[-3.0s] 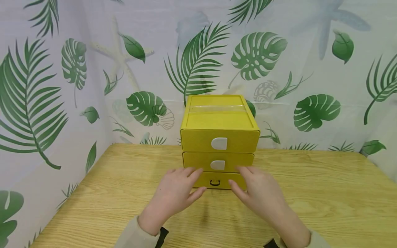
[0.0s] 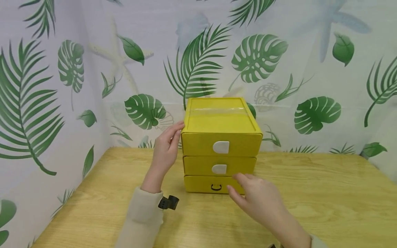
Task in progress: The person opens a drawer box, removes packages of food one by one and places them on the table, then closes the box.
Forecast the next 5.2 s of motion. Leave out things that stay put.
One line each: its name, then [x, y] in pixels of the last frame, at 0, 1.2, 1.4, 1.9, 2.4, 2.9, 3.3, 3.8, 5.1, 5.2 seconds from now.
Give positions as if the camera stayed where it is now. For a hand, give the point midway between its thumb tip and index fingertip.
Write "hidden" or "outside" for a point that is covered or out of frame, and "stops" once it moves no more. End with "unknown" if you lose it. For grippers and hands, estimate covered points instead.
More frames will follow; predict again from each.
yellow top drawer with white handle: [221, 144] [221, 144] [221, 144] [221, 144] [222, 144] [221, 144] [221, 144] [221, 144] [223, 154] [223, 155]
right hand: [233, 179] [228, 149] [225, 150] [222, 148] [222, 147] [222, 145] [223, 144] [223, 144] [227, 158] [227, 159]

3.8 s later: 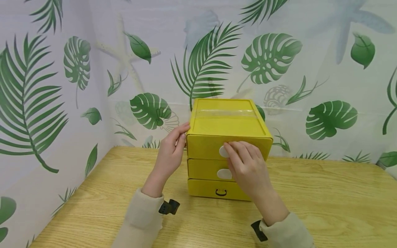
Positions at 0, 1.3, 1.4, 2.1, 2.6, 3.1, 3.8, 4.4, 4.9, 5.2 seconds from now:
yellow top drawer with white handle: [229, 147] [231, 158] [231, 159] [234, 172] [235, 176] [236, 182] [236, 187] [237, 189] [237, 191] [237, 192]
right hand: [230, 148] [235, 163] [236, 165] [238, 180] [240, 185] [239, 194] [240, 199] [240, 199] [240, 202] [239, 204]

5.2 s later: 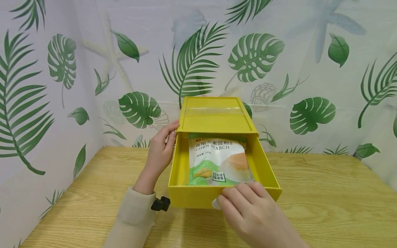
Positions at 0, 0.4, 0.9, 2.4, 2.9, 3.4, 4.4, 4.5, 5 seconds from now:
white and green corn starch packet: [219, 162] [219, 162] [219, 162] [219, 161] [219, 161] [214, 161] [208, 161] stops
right hand: [225, 195] [223, 198] [232, 198] [246, 158] [242, 160] [238, 163] [233, 163] [232, 163] [226, 159]

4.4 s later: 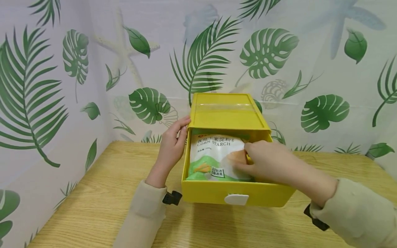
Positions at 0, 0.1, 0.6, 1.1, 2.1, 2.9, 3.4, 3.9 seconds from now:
white and green corn starch packet: [219, 158] [219, 158] [220, 158] [221, 157] [225, 152] [247, 146] [287, 130] [328, 125]
right hand: [244, 161] [243, 160] [237, 156] [235, 153] [240, 142] [259, 133] [298, 117] [338, 110]

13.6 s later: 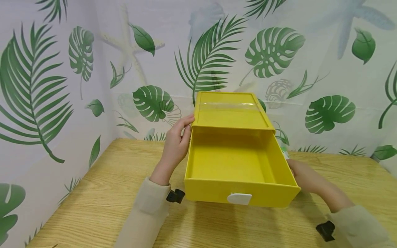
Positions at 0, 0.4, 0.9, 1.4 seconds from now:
white and green corn starch packet: [287, 158] [296, 172] stops
right hand: [276, 170] [281, 153] [286, 149] [288, 146]

